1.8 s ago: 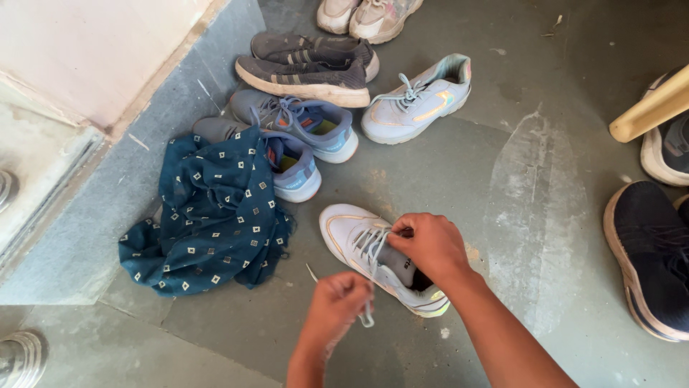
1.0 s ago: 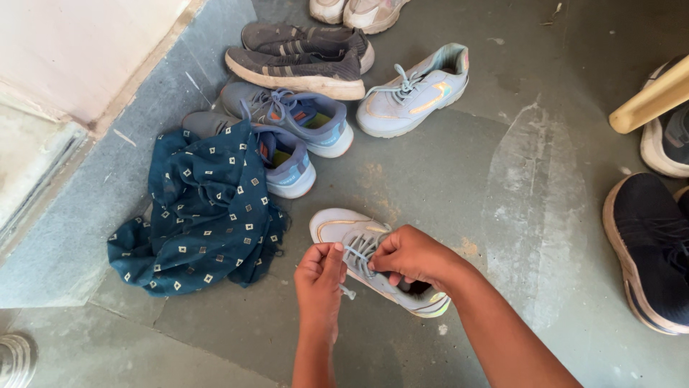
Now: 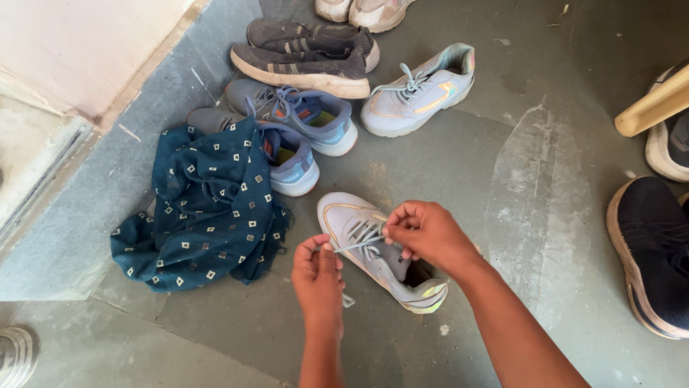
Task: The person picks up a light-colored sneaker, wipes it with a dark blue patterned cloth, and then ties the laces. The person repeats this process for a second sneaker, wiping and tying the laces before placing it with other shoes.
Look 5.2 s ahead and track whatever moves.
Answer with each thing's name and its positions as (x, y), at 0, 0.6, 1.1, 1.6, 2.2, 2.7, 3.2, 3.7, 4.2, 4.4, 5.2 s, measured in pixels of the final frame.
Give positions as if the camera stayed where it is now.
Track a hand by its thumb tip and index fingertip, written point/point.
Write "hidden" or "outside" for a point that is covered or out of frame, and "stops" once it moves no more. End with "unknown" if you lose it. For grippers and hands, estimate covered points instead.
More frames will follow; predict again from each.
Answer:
light lavender-grey sneaker with pale blue laces: (380, 253) (380, 251) (381, 251) (383, 252) (381, 258) (375, 255) (367, 259) (377, 262) (375, 259) (376, 260) (364, 254)
left hand: (329, 244)/(330, 238) (413, 282)/(408, 281) (380, 279)/(382, 278) (382, 225)/(378, 224) (380, 206)/(380, 208) (342, 232)/(339, 228) (339, 231)/(311, 236) (347, 233)/(313, 235) (368, 250)/(347, 258) (395, 281)/(357, 273) (350, 272)/(333, 264)
right hand: (387, 231)/(390, 231) (391, 234)/(389, 228) (401, 248)/(394, 244) (402, 259)/(398, 236) (395, 261)/(393, 239) (392, 263)/(389, 242) (378, 272)/(379, 274) (386, 273)/(386, 279) (369, 239)/(388, 235) (390, 264)/(384, 234) (373, 218)/(386, 236)

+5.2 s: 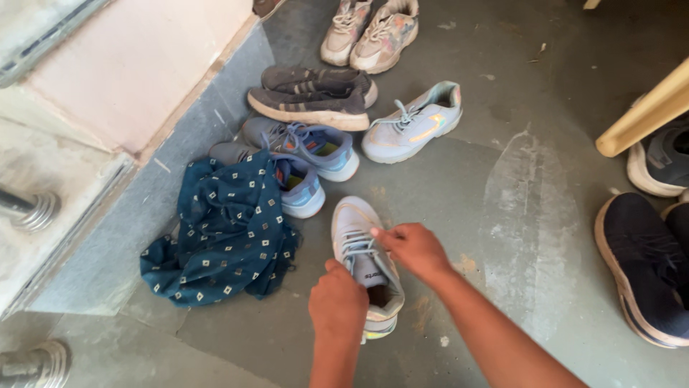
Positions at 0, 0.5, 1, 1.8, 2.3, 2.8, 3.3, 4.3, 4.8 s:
light lavender-grey sneaker with pale blue laces: (366, 267) (366, 273) (361, 279) (352, 296) (364, 328) (373, 304) (352, 270) (362, 266) (363, 266)
left hand: (353, 284)/(338, 277) (331, 243)/(336, 236) (375, 234)/(375, 230) (345, 224)/(333, 230) (309, 250)/(294, 238) (337, 223)/(333, 215) (325, 171)/(319, 172) (330, 246)/(345, 213) (337, 253)/(340, 245)
right hand: (373, 234)/(386, 251) (361, 238)/(361, 241) (355, 205)/(366, 219) (455, 256)/(452, 239) (410, 350)/(398, 324) (379, 296)/(335, 280) (361, 257)/(357, 254) (389, 256)/(383, 249) (381, 265)/(379, 255)

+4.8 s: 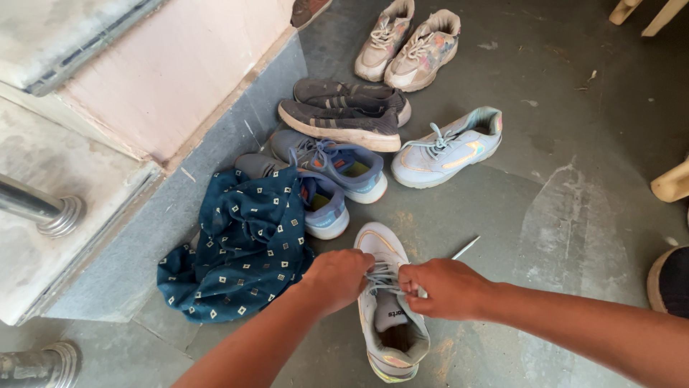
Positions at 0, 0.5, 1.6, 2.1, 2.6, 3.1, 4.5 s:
light lavender-grey sneaker with pale blue laces: (390, 302) (391, 302) (394, 301) (393, 302) (392, 300) (395, 300) (405, 298)
left hand: (362, 283)/(366, 274) (386, 280)/(392, 267) (377, 290)/(376, 281) (382, 279)/(376, 282) (378, 284)/(383, 285) (391, 286)/(380, 289) (393, 276)/(388, 266)
right hand: (409, 303)/(408, 292) (404, 303)/(404, 299) (403, 319)/(401, 290) (401, 301)/(403, 288) (394, 292)/(408, 285) (394, 290)/(408, 284) (399, 255)/(399, 259)

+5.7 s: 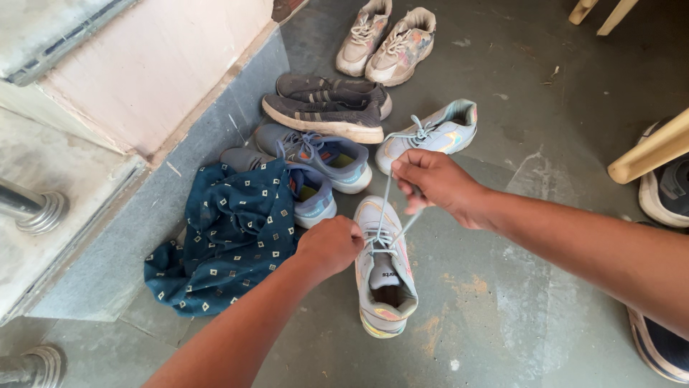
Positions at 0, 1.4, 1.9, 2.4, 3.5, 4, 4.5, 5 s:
light lavender-grey sneaker with pale blue laces: (383, 266) (378, 249) (379, 253) (383, 249) (382, 250) (378, 250) stops
left hand: (359, 243)/(359, 244) (359, 206)/(354, 228) (376, 223)/(370, 221) (353, 222)/(349, 220) (374, 239)/(367, 233) (351, 222)/(351, 211) (367, 213)/(372, 211) (310, 216)/(305, 220)
right hand: (394, 166)/(398, 182) (378, 155)/(374, 171) (380, 244)/(370, 211) (395, 224)/(397, 219) (384, 225)/(388, 230) (386, 213)/(392, 203) (385, 221)/(394, 207) (398, 219)/(414, 227)

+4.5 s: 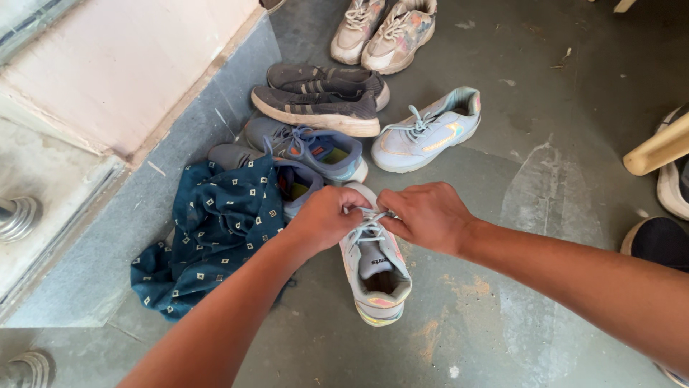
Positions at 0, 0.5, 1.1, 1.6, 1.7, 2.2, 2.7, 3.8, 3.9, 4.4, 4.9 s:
left hand: (362, 215)/(368, 213) (302, 217)/(298, 222) (327, 193)/(331, 204) (339, 183)/(347, 198) (335, 185)/(343, 200) (371, 192)/(365, 176) (400, 246)/(399, 239) (304, 261)/(293, 263) (302, 258)/(291, 260) (308, 262)/(299, 261) (365, 254)/(360, 247)
right hand: (381, 224)/(390, 209) (396, 221)/(413, 228) (416, 246)/(407, 223) (405, 249)/(406, 247) (401, 247)/(401, 245) (372, 202)/(371, 210) (384, 189)/(385, 199) (403, 224)/(408, 221) (403, 225)/(408, 224) (389, 217)/(403, 231) (356, 222)/(366, 238)

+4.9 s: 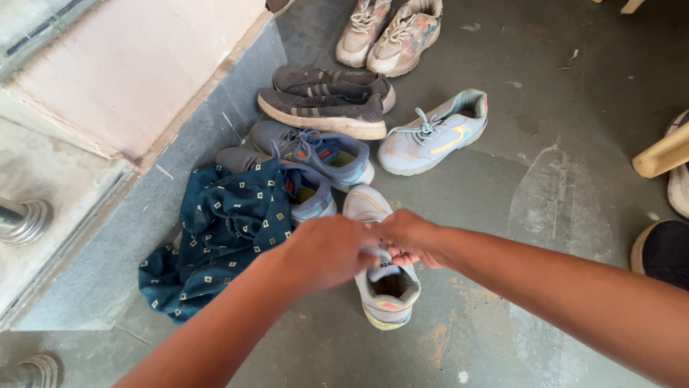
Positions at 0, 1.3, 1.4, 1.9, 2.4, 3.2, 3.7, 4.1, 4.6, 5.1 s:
left hand: (374, 260)/(369, 252) (382, 243)/(384, 235) (381, 245)/(381, 239) (382, 257)/(380, 248) (382, 248)/(378, 241) (385, 243)/(375, 240) (338, 239)/(333, 236) (321, 252)/(315, 248) (305, 253)/(311, 247) (328, 260)/(318, 244)
right hand: (363, 226)/(373, 242) (389, 233)/(391, 254) (391, 237)/(394, 256) (395, 255)/(395, 253) (395, 243)/(383, 235) (386, 230)/(391, 241) (388, 237)/(397, 245) (395, 243)/(402, 250) (397, 245)/(403, 251) (413, 226)/(409, 215)

